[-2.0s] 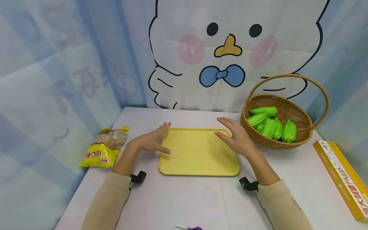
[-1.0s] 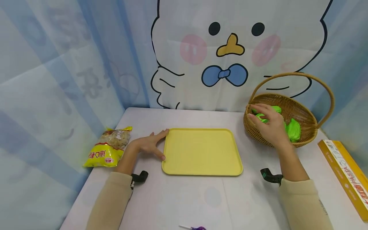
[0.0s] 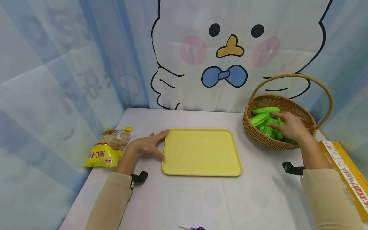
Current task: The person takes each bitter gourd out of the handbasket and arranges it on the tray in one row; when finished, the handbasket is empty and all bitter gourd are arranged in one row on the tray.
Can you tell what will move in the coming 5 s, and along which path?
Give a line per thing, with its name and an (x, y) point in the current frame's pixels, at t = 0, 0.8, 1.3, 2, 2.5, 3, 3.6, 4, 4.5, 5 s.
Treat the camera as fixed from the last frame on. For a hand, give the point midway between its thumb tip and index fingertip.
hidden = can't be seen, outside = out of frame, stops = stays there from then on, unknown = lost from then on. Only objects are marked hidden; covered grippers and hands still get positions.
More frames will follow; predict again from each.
green bitter gourd: (272, 130) (271, 130) (274, 126) (264, 105) (233, 111) (213, 120) (194, 135) (186, 142) (179, 146) (176, 146)
right hand: (268, 118) (268, 124) (271, 117) (263, 96) (234, 103) (214, 113) (193, 128) (185, 135) (178, 139) (175, 139)

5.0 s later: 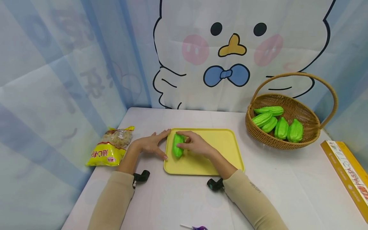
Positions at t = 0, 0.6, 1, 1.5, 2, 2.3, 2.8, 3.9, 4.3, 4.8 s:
right hand: (177, 139) (175, 138) (176, 138) (175, 139) (174, 139) (178, 137) (204, 121) (250, 102) (263, 102) (265, 107)

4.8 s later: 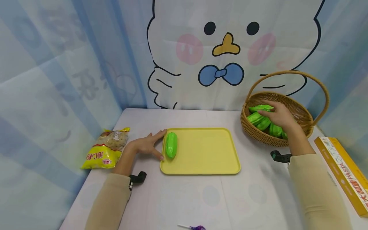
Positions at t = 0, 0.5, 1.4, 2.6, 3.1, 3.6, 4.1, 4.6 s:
green bitter gourd: (256, 118) (257, 118) (258, 117) (257, 103) (231, 106) (211, 117) (202, 123) (193, 134)
right hand: (259, 105) (257, 111) (256, 112) (261, 94) (234, 98) (211, 110) (201, 117) (191, 127)

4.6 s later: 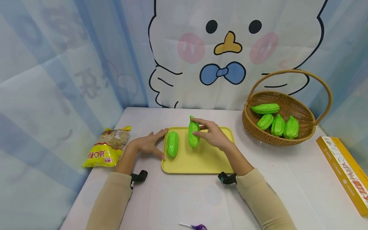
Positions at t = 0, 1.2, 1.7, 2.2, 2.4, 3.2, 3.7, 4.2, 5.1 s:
green bitter gourd: (194, 134) (186, 145) (188, 144) (185, 145) stops
right hand: (193, 126) (186, 136) (187, 138) (185, 139) (184, 140) (185, 139) (188, 134) (203, 116) (241, 106)

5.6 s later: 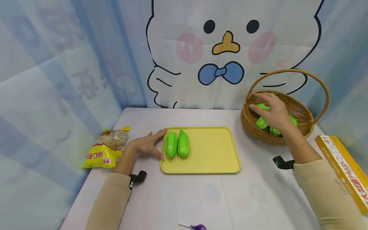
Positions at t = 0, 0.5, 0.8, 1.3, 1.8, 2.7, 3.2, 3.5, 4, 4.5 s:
right hand: (252, 101) (259, 98) (258, 101) (259, 104) (261, 108) (259, 110) (257, 111) (257, 111) (258, 111) (256, 108)

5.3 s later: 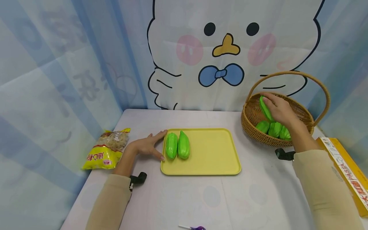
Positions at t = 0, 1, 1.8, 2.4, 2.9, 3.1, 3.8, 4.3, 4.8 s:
green bitter gourd: (266, 109) (238, 111) (217, 122) (203, 131) (198, 138) (198, 141) (197, 145) stops
right hand: (261, 95) (234, 99) (213, 117) (200, 128) (195, 135) (195, 137) (194, 141) stops

